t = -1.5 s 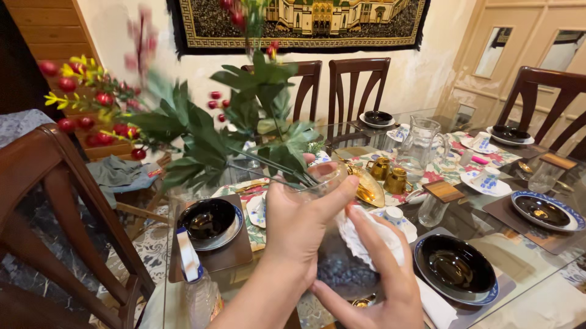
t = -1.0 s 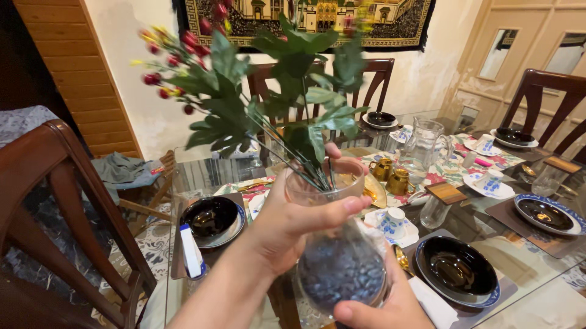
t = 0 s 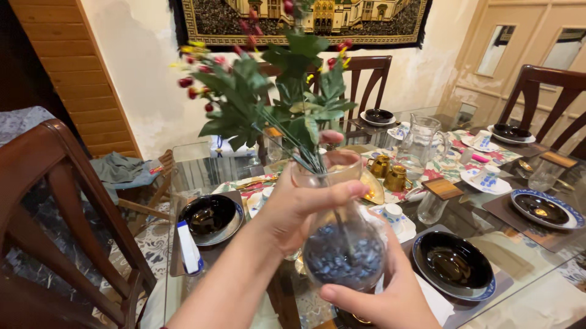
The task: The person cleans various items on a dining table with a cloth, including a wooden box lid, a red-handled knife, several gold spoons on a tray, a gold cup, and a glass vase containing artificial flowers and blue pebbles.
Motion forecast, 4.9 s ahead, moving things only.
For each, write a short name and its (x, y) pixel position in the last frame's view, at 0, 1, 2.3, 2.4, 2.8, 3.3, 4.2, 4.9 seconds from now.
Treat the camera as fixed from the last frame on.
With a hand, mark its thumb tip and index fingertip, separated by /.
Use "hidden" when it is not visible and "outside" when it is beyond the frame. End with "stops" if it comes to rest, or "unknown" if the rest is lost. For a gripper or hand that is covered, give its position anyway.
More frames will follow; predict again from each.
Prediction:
glass vase with blue pebbles: (339, 227) (370, 240) (371, 240) (369, 238) (342, 251) (335, 256) (347, 246) (345, 260)
artificial flowers with red berries: (275, 96) (264, 86) (252, 99) (253, 90) (274, 80) (263, 100) (276, 81) (271, 83)
white cleaning cloth: (377, 225) (403, 237) (400, 234) (397, 232) (373, 239) (364, 246) (372, 237) (372, 244)
left hand: (352, 192)/(338, 138) (388, 200)/(361, 174) (381, 205)/(335, 183) (385, 198)/(345, 175) (357, 219)/(338, 180) (349, 224)/(326, 185) (361, 218)/(318, 196) (354, 218)/(320, 191)
right hand: (330, 289)/(355, 214) (341, 278)/(385, 219) (340, 272)/(385, 212) (338, 273)/(382, 212) (344, 306)/(350, 232) (353, 308)/(342, 246) (325, 289)/(353, 225) (372, 298)/(348, 238)

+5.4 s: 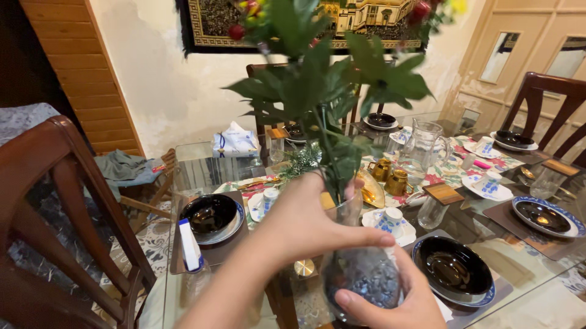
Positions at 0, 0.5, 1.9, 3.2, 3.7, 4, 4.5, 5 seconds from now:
glass vase with blue pebbles: (357, 258) (353, 246) (333, 260) (352, 255) (358, 251) (365, 242) (361, 262) (368, 267)
artificial flowers with red berries: (320, 78) (295, 73) (253, 89) (257, 98) (261, 95) (252, 105) (282, 99) (277, 103)
white cleaning cloth: (373, 238) (376, 234) (360, 247) hidden hidden (399, 234) hidden hidden
left hand: (386, 236)/(346, 198) (365, 200)/(329, 197) (348, 205)/(324, 196) (369, 200)/(335, 188) (372, 202)/(336, 193) (370, 196)/(335, 195) (380, 223)/(341, 212) (395, 230)/(355, 220)
right hand: (347, 300)/(358, 240) (340, 296)/(357, 226) (352, 288)/(339, 235) (392, 230)/(346, 242) (386, 240)/(348, 239) (398, 245)/(382, 227) (392, 235)/(360, 233) (396, 250)/(366, 250)

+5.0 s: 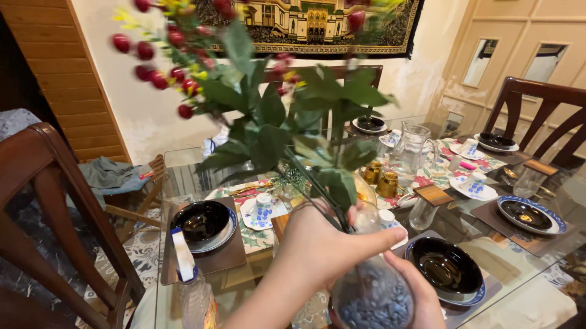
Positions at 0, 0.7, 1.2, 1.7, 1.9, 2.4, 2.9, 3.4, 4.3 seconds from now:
glass vase with blue pebbles: (369, 276) (363, 287) (356, 298) (333, 287) (336, 284) (341, 284) (345, 276) (358, 231) (357, 188)
artificial flowers with red berries: (275, 110) (282, 117) (283, 131) (252, 133) (259, 131) (254, 127) (253, 124) (275, 106) (247, 76)
white cleaning cloth: hidden hidden (384, 314) (342, 285) (349, 283) (357, 272) (361, 275) (397, 214) (369, 169)
left hand: (398, 241)/(357, 230) (383, 246)/(359, 230) (392, 258)/(363, 250) (355, 233)/(334, 240) (357, 234)/(338, 234) (366, 230)/(345, 235) (366, 231)/(338, 225) (387, 195)/(363, 206) (371, 129)/(351, 131)
right hand: (395, 257)/(365, 257) (383, 265)/(360, 260) (381, 255)/(354, 255) (347, 298)/(347, 233) (336, 292)/(346, 236) (352, 279)/(348, 233) (358, 289)/(358, 237) (360, 246)/(360, 203) (363, 175)/(357, 147)

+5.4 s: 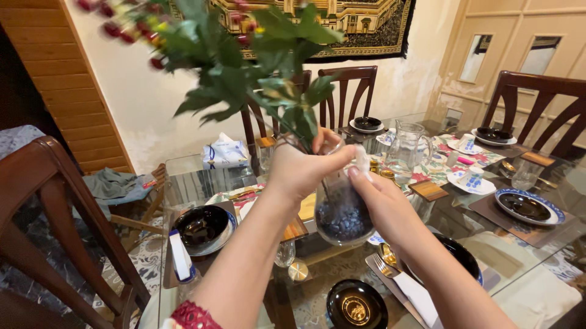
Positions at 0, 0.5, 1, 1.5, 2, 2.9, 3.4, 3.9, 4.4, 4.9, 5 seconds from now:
glass vase with blue pebbles: (339, 196) (345, 199) (339, 230) (336, 241) (335, 237) (336, 237) (320, 257) (282, 296) (265, 305) (274, 276) (280, 272)
artificial flowers with red berries: (252, 64) (274, 66) (310, 74) hidden hidden hidden (307, 110) (356, 173) (342, 242) (310, 250) (310, 250)
white cleaning cloth: (361, 161) (365, 130) (363, 168) (357, 175) (361, 186) (354, 183) (351, 197) (350, 205) (324, 268) (328, 224) (321, 219)
left hand: (350, 148)/(320, 154) (380, 140)/(354, 152) (367, 148)/(348, 172) (343, 177)/(325, 174) (333, 152)/(325, 126) (349, 257)/(344, 175) (340, 266)/(347, 215) (302, 305)/(305, 272) (285, 302)/(271, 281) (292, 270)/(276, 254) (299, 267)/(283, 249)
right hand: (356, 172)/(338, 180) (328, 193)/(357, 133) (336, 206)/(349, 162) (331, 211)/(347, 176) (328, 216)/(346, 166) (326, 235)/(339, 169) (350, 182)/(339, 181) (349, 199)/(347, 202) (325, 266)/(320, 262) (343, 225)/(325, 214) (338, 216)/(321, 201)

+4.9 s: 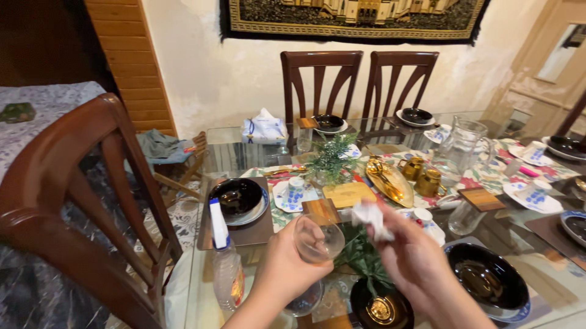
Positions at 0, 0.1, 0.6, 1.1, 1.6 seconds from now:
glass vase with blue pebbles: (309, 263) (316, 260) (325, 249) (339, 248) (349, 247)
white cleaning cloth: (370, 218) (366, 213) (360, 244) (360, 256) (365, 257)
left hand: (329, 260)/(314, 241) (337, 259)/(321, 237) (349, 250)/(334, 224) (359, 257)/(338, 229) (382, 246)/(344, 223)
right hand: (387, 222)/(367, 208) (387, 213)/(369, 194) (376, 255)/(349, 221) (377, 266)/(357, 243) (379, 262)/(358, 203)

